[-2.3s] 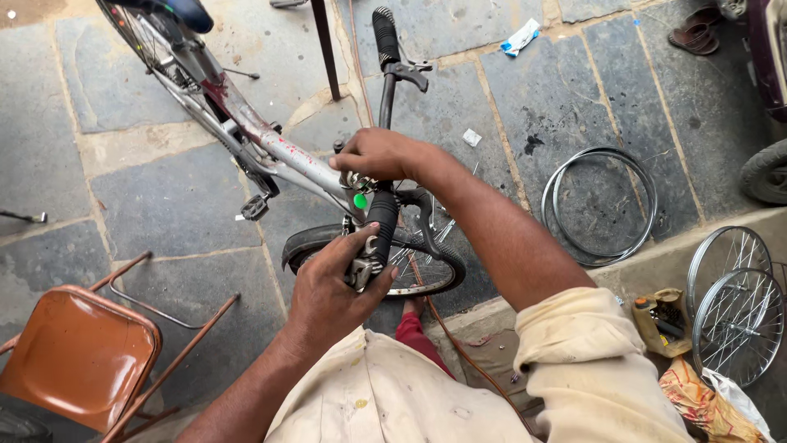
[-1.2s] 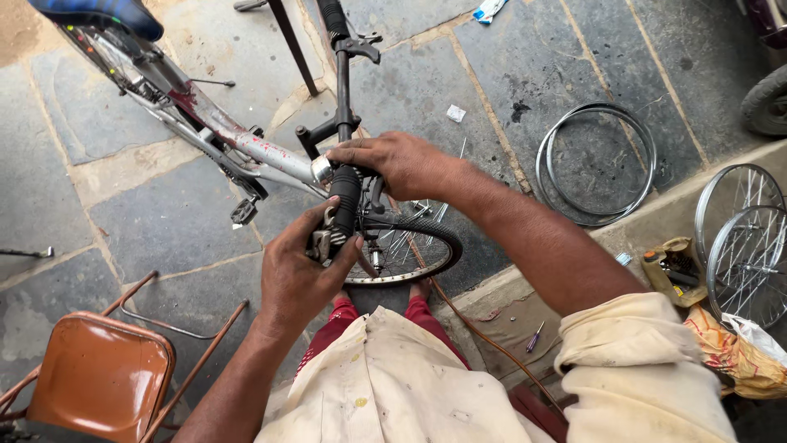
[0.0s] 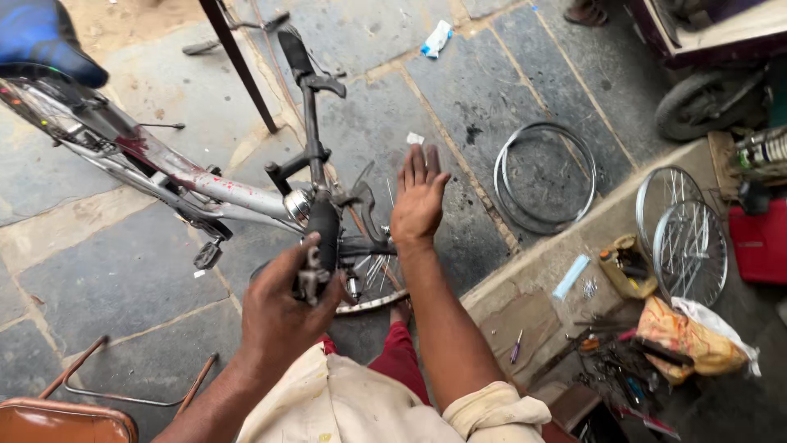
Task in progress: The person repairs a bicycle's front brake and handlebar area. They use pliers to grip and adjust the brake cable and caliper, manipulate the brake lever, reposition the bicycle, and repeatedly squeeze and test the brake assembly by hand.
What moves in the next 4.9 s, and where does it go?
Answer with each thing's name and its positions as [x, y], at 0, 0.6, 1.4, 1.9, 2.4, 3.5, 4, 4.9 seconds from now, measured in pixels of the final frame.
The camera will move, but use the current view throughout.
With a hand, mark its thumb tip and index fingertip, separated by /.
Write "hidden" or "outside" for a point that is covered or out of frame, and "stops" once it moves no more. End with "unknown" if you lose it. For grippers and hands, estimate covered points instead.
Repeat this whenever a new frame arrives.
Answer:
silver and maroon bicycle: [236, 193] [240, 185] [235, 173] [232, 190] [215, 180] [211, 182] [188, 176] [194, 165]
metal pliers: [310, 277] [306, 265] [295, 244] [281, 256] [213, 280] [258, 328] [245, 189] [280, 228]
small steel spanner: hidden hidden [350, 263] hidden hidden [335, 291] [349, 246] [354, 219]
left hand: [338, 281]/[314, 238] [333, 267]/[312, 228] [324, 251]/[304, 211] [323, 260]/[297, 221] [264, 283]/[247, 236] [284, 318]/[299, 299] [271, 191]/[265, 183] [293, 235]/[304, 198]
right hand: [454, 170]/[433, 141] [462, 206]/[433, 188] [348, 242]/[338, 240] [334, 294]/[326, 285] [307, 299]/[299, 290] [335, 265]/[328, 274] [333, 219]/[326, 223] [340, 203]/[330, 219]

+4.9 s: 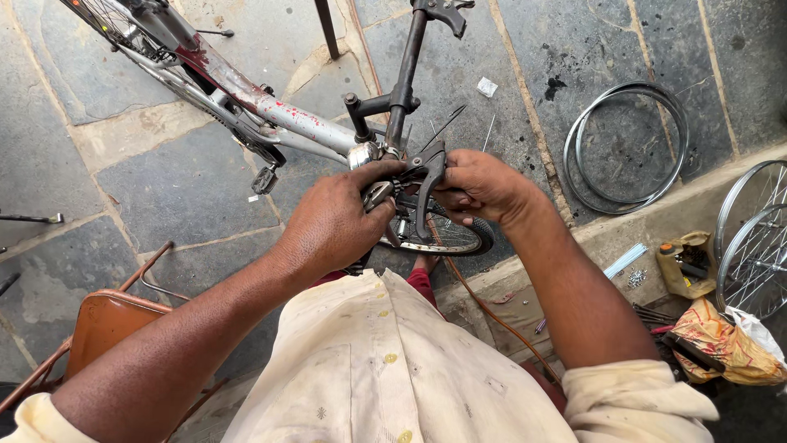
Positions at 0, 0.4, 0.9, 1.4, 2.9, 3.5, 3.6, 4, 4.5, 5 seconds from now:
silver and maroon bicycle: [295, 119] [302, 114] [309, 117] [305, 120] [309, 111] [308, 111] [306, 111] [310, 118] stops
metal pliers: [375, 197] [371, 192] [377, 187] [377, 187] [376, 191] [377, 188] [376, 188] [372, 182] stops
small steel spanner: [440, 191] hidden hidden hidden [423, 204] [420, 214] [418, 213] [409, 209] [399, 204] [392, 197]
left hand: [388, 208]/[400, 167] [387, 201]/[396, 165] [388, 195]/[399, 163] [386, 195]/[394, 163] [390, 198]/[398, 162] [394, 198]/[396, 164] [392, 198]/[394, 165] [386, 190]/[393, 158] stops
right hand: [430, 172]/[415, 186] [428, 185]/[411, 196] [390, 203]/[382, 202] [376, 196]/[375, 182] [422, 209]/[409, 209] [414, 191]/[399, 201] [414, 194]/[401, 205] [391, 198]/[380, 206] [413, 186]/[387, 182] [399, 196]/[379, 192]

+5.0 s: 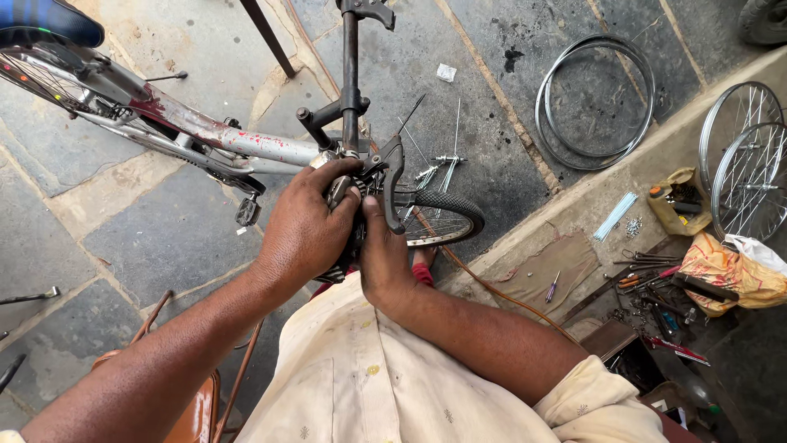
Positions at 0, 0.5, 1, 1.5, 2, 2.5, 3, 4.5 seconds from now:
small steel spanner: [368, 203] [374, 218] [413, 199] hidden hidden hidden hidden hidden
right hand: [374, 200]/[355, 201] [377, 211]/[365, 216] [401, 182]/[404, 196] [402, 181]/[399, 195] [399, 174]/[410, 189] [385, 187]/[380, 203] [373, 197]/[362, 211] [275, 241]/[269, 198]

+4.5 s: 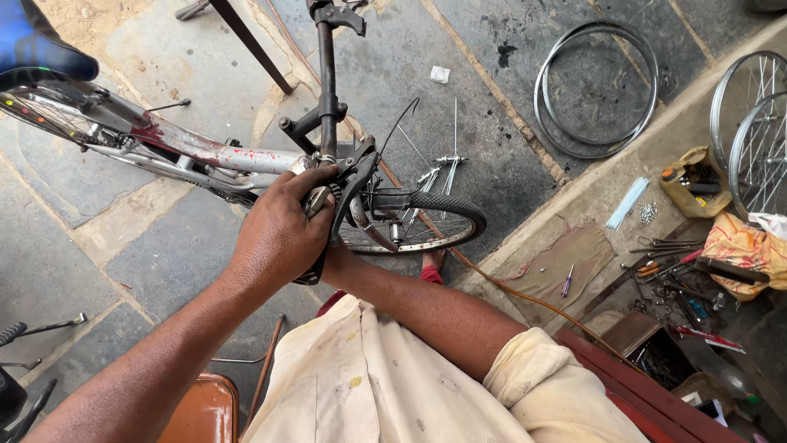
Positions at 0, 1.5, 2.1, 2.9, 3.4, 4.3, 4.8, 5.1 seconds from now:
silver and maroon bicycle: [252, 159] [263, 157] [251, 158] [257, 160] [219, 154] stops
metal pliers: [316, 201] [301, 202] [281, 351] [290, 207] [307, 217] [299, 145] [314, 129] [298, 126]
small steel spanner: hidden hidden [381, 258] [365, 211] [356, 178] [341, 123] [328, 120] [326, 105]
left hand: [327, 206]/[331, 172] [323, 197]/[326, 172] [289, 331]/[278, 314] [276, 217]/[265, 208] [284, 201]/[297, 203] [288, 141]/[204, 55] [292, 151]/[204, 62] [305, 149]/[233, 57]
right hand: [271, 250]/[261, 209] [292, 251]/[286, 245] [389, 264]/[373, 261] [364, 205]/[344, 202] [368, 167]/[357, 141] [331, 154]/[320, 142] [325, 145]/[312, 111] [313, 131]/[303, 123]

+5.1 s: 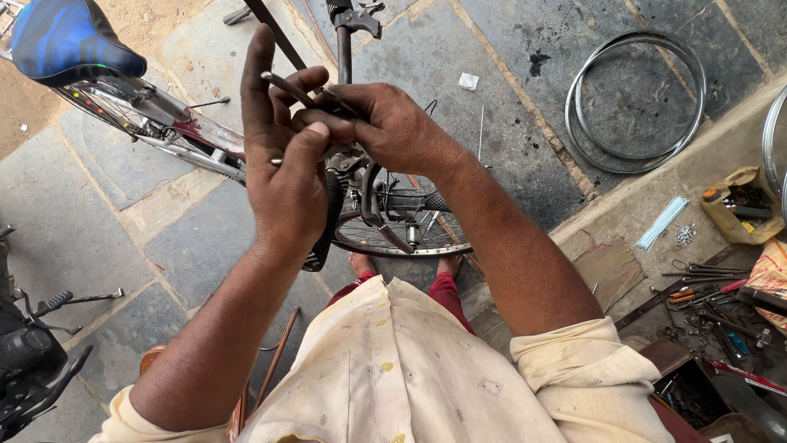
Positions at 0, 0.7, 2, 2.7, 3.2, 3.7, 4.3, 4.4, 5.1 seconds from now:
silver and maroon bicycle: [231, 143] [231, 143] [241, 143] [253, 133] [238, 129] [254, 128] [256, 139] [253, 139] [306, 146]
metal pliers: [310, 121] [301, 142] [303, 172] [311, 185] [293, 162] [313, 188] [311, 197] [309, 200] [293, 182]
small steel spanner: [341, 103] [324, 127] hidden hidden hidden hidden hidden hidden [375, 206]
left hand: [315, 142]/[253, 53] [312, 173]/[253, 88] [329, 140]/[310, 131] [337, 155]/[316, 144] [319, 126]/[303, 127] [336, 164]/[312, 138] [340, 158]/[318, 152] [341, 161]/[318, 155] [322, 146]/[293, 139]
right hand: [326, 127]/[318, 119] [320, 145]/[307, 136] [388, 179]/[385, 189] [393, 191]/[385, 201] [375, 206]/[367, 212] [372, 211]/[362, 219] [360, 223]/[353, 228] [350, 229]/[345, 233] [372, 216]/[365, 227]

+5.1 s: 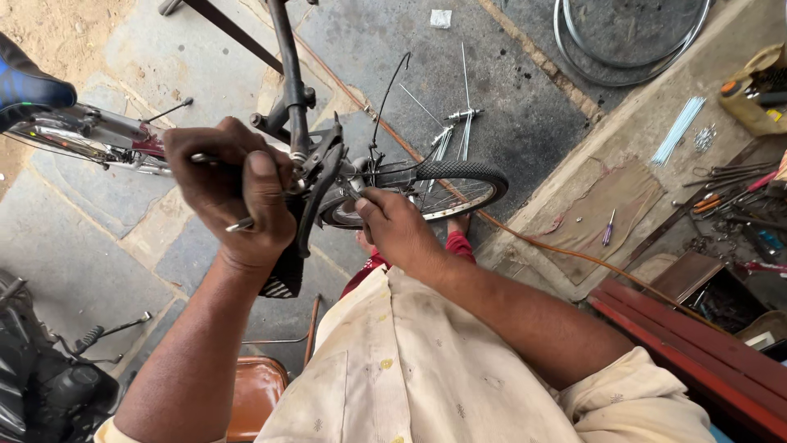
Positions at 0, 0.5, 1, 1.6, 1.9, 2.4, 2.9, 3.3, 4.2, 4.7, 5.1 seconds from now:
metal pliers: [243, 197] [267, 194] [267, 194] [262, 193] [258, 194] [227, 195] [222, 197] [262, 193] [273, 191] [230, 195] [242, 194]
small steel spanner: [354, 191] [326, 168] [304, 200] [301, 197] [310, 207] [347, 173] [304, 161] [328, 138] [342, 142] [321, 154] [313, 152]
left hand: [263, 150]/[231, 148] [228, 151]/[183, 152] [233, 163]/[191, 155] [231, 158]/[186, 154] [224, 147]/[178, 145] [175, 154]/[172, 170] [175, 161]/[175, 175] [228, 153]/[180, 151] [246, 152]/[197, 150] [171, 152]/[155, 153] [198, 153]/[170, 156]
right hand: [353, 202]/[350, 215] [328, 185]/[318, 203] [305, 204]/[306, 207] [302, 214]/[306, 218] [320, 221]/[321, 214] [358, 169]/[330, 174] [320, 135]/[295, 160] [332, 134]/[322, 137] [357, 126]/[350, 132] [345, 117]/[334, 136] [333, 113]/[321, 135]

